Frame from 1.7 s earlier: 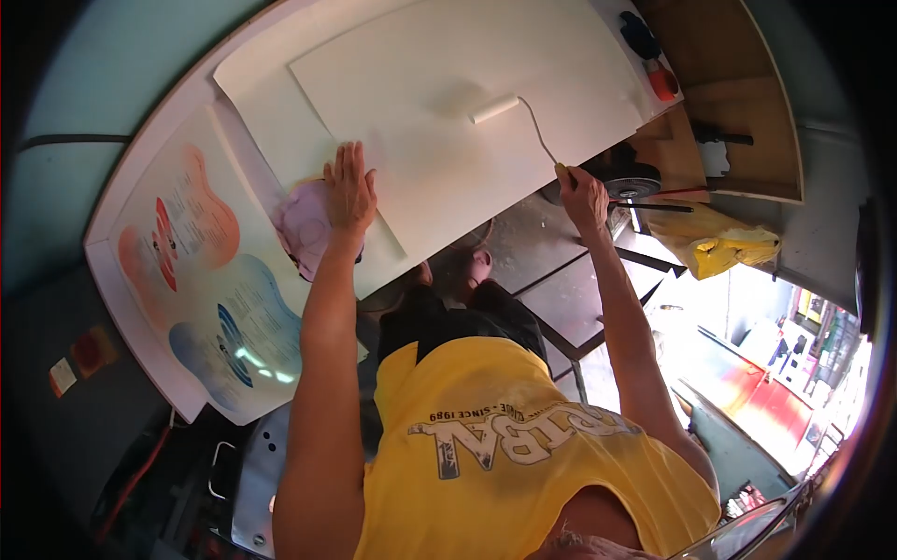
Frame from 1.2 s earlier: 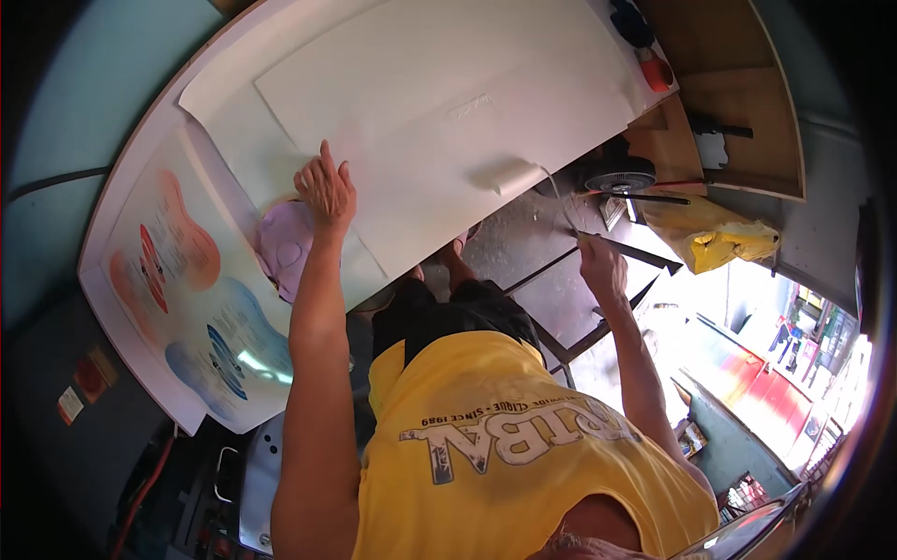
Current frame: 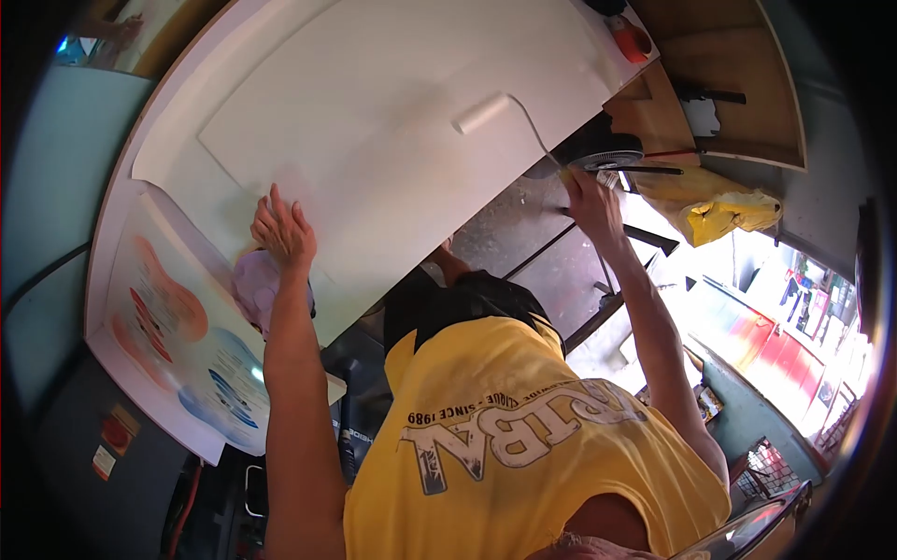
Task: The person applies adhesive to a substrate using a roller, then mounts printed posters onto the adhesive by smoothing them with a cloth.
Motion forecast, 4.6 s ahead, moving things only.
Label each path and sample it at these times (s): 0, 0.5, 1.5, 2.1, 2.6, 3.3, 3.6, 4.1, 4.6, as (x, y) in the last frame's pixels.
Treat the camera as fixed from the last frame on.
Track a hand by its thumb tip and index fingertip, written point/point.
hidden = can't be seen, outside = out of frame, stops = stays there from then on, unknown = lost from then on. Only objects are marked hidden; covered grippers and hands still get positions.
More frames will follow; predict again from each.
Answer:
small white paint roller with yellow handle: (516, 102) (493, 64) (526, 47) (585, 164) (546, 38) (612, 137) (571, 39) (585, 67) (605, 72)
right hand: (568, 179)/(571, 178) (543, 125)/(549, 127) (572, 104)/(575, 106) (623, 224)/(625, 216) (594, 93)/(596, 95) (645, 197)/(644, 191) (618, 94)/(618, 93) (626, 123)/(628, 120) (645, 133)/(646, 130)

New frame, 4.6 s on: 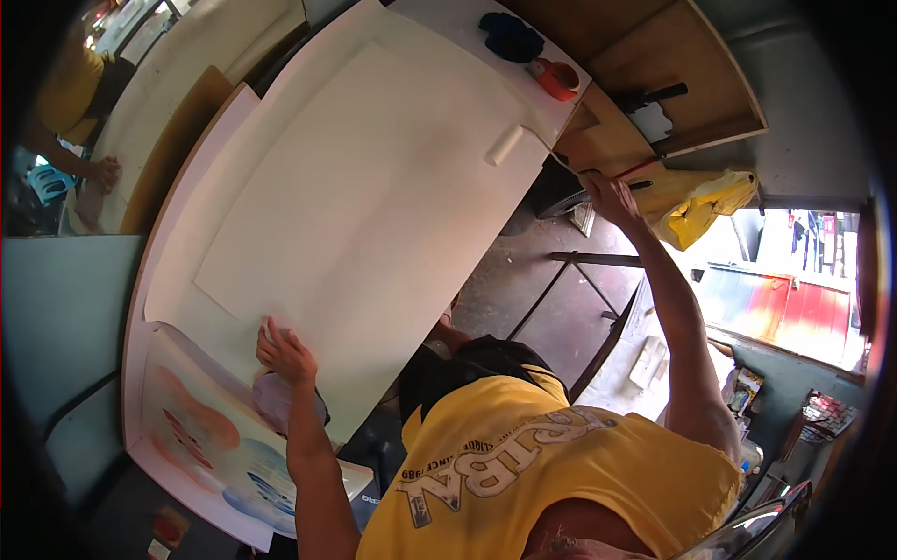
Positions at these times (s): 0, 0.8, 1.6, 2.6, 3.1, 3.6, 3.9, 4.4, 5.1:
small white paint roller with yellow handle: (533, 133) (500, 113) (555, 158) (459, 301) (405, 240) (496, 320) (371, 326) (310, 337) (362, 357)
left hand: (289, 331)/(268, 318) (290, 331)/(269, 318) (294, 332)/(272, 319) (291, 332)/(267, 323) (269, 333)/(242, 317) (254, 367)/(236, 351) (289, 394)/(286, 388) (247, 362)/(239, 348) (252, 337)/(248, 308)
right hand: (586, 181)/(587, 176) (553, 149)/(554, 148) (596, 217)/(597, 210) (508, 356)/(509, 348) (460, 293)/(465, 290) (541, 366)/(539, 357) (439, 385)/(435, 376) (370, 383)/(374, 372) (421, 413)/(420, 397)

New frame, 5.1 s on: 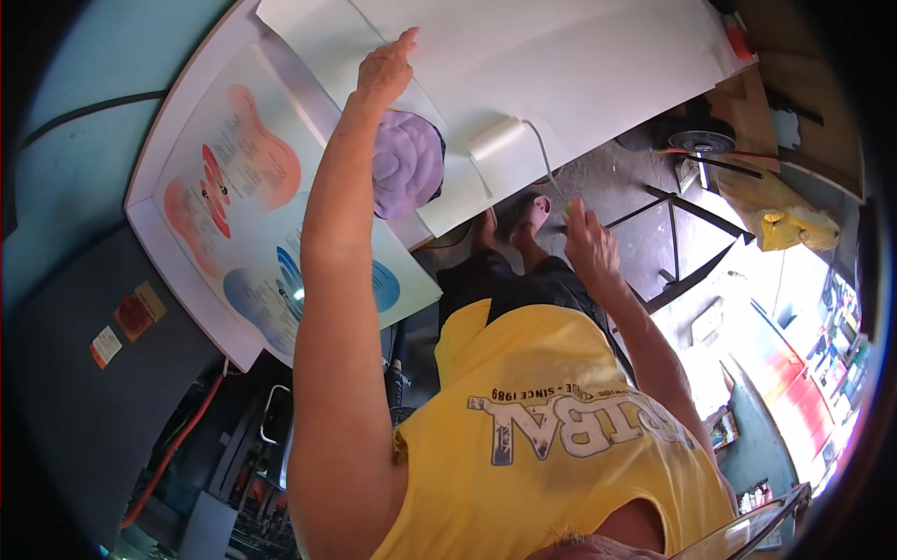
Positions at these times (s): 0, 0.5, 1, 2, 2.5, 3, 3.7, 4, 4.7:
small white paint roller with yellow handle: (533, 129) (552, 121) (497, 79) (548, 173) (548, 86) (562, 121) (556, 41) (612, 157) (616, 96)
right hand: (567, 220)/(576, 201) (583, 221)/(589, 216) (529, 161)/(536, 155) (574, 263)/(579, 245) (585, 169)/(588, 163) (592, 204)/(597, 193) (597, 117)/(599, 113) (635, 234)/(640, 223) (646, 170)/(647, 162)

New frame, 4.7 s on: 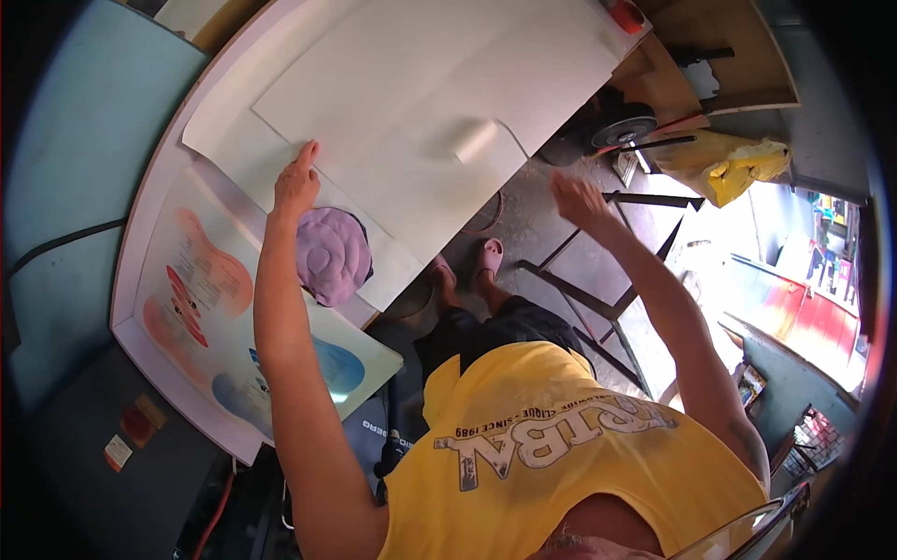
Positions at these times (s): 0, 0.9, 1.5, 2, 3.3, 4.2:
small white paint roller with yellow handle: (506, 129) (552, 127) (576, 102) (585, 130) (697, 331) (691, 339)
left hand: (307, 171)/(312, 141) (306, 173)/(312, 141) (308, 171)/(315, 139) (307, 171)/(315, 138) (416, 136)/(410, 102) (427, 172)/(430, 137)
right hand: (555, 187)/(555, 179) (593, 181)/(594, 176) (604, 165)/(605, 164) (617, 176)/(617, 178) (694, 358)/(688, 362) (681, 368)/(672, 367)

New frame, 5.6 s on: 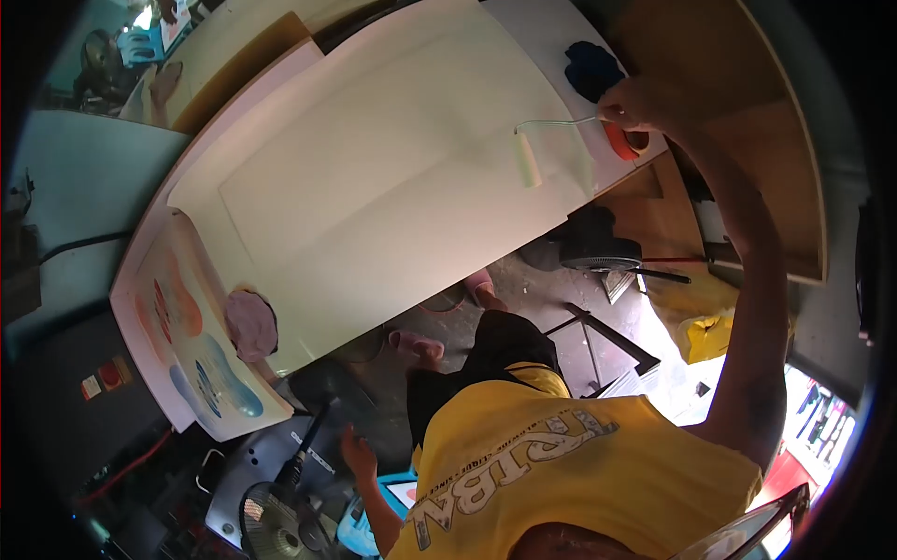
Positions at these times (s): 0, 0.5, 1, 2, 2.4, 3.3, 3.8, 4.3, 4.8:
small white paint roller with yellow handle: (534, 122) (492, 134) (487, 119) (466, 136) (389, 175) (254, 278) (333, 228) (503, 147) (533, 144)
left hand: (362, 439)/(351, 424) (397, 450)/(386, 435) (321, 386)/(306, 358) (334, 405)/(324, 375) (346, 426)/(332, 399) (262, 338)/(249, 320) (258, 337)/(249, 318) (254, 331)/(247, 312) (254, 334)/(245, 311)
right hand: (609, 115)/(615, 115) (554, 110)/(561, 109) (560, 102)/(567, 99) (531, 110)/(533, 108) (451, 145)/(460, 145) (281, 250)/(294, 246) (382, 203)/(392, 195) (570, 128)/(579, 121) (599, 128)/(604, 120)

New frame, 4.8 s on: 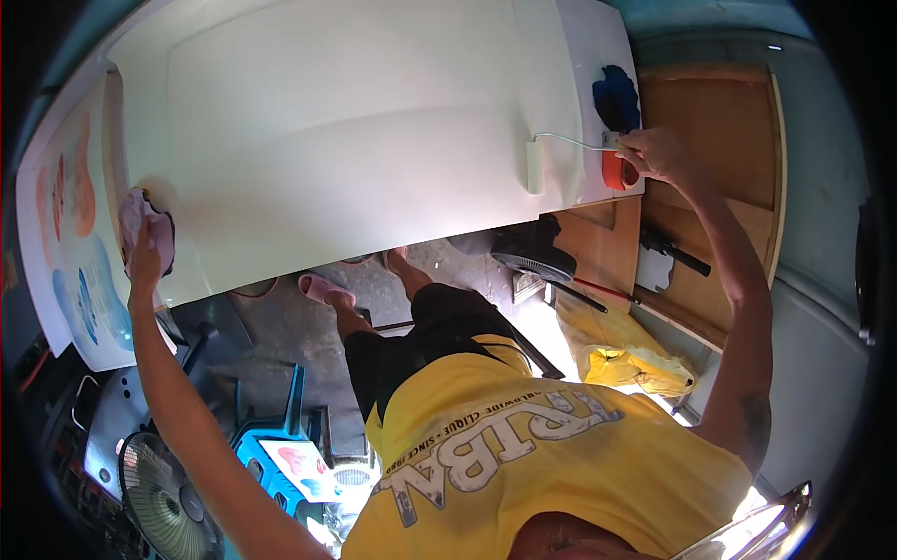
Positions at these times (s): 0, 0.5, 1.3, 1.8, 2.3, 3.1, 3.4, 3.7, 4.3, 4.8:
small white paint roller with yellow handle: (548, 134) (411, 151) (174, 232) (218, 224) (490, 174) (544, 183) (473, 193) (295, 237) (177, 274) (510, 457)
purple cloth pad: (146, 234) (148, 227) (145, 235) (150, 228) (147, 230) (145, 232) (147, 231) (150, 230) (143, 235) (147, 263)
left hand: (149, 246)/(145, 213) (152, 238)/(150, 212) (146, 246)/(143, 219) (152, 239)/(146, 212) (143, 247)/(144, 213) (144, 239)/(144, 207) (147, 236)/(144, 209) (151, 229)/(152, 212) (151, 239)/(149, 219) (170, 291)/(162, 263)
right hand: (622, 154)/(628, 148) (500, 163)/(508, 157) (223, 222)/(242, 216) (279, 223)/(294, 216) (570, 197)/(575, 191) (614, 204)/(621, 199) (551, 215)/(559, 207) (366, 251)/(384, 241) (237, 317)/(251, 303) (457, 480)/(443, 474)

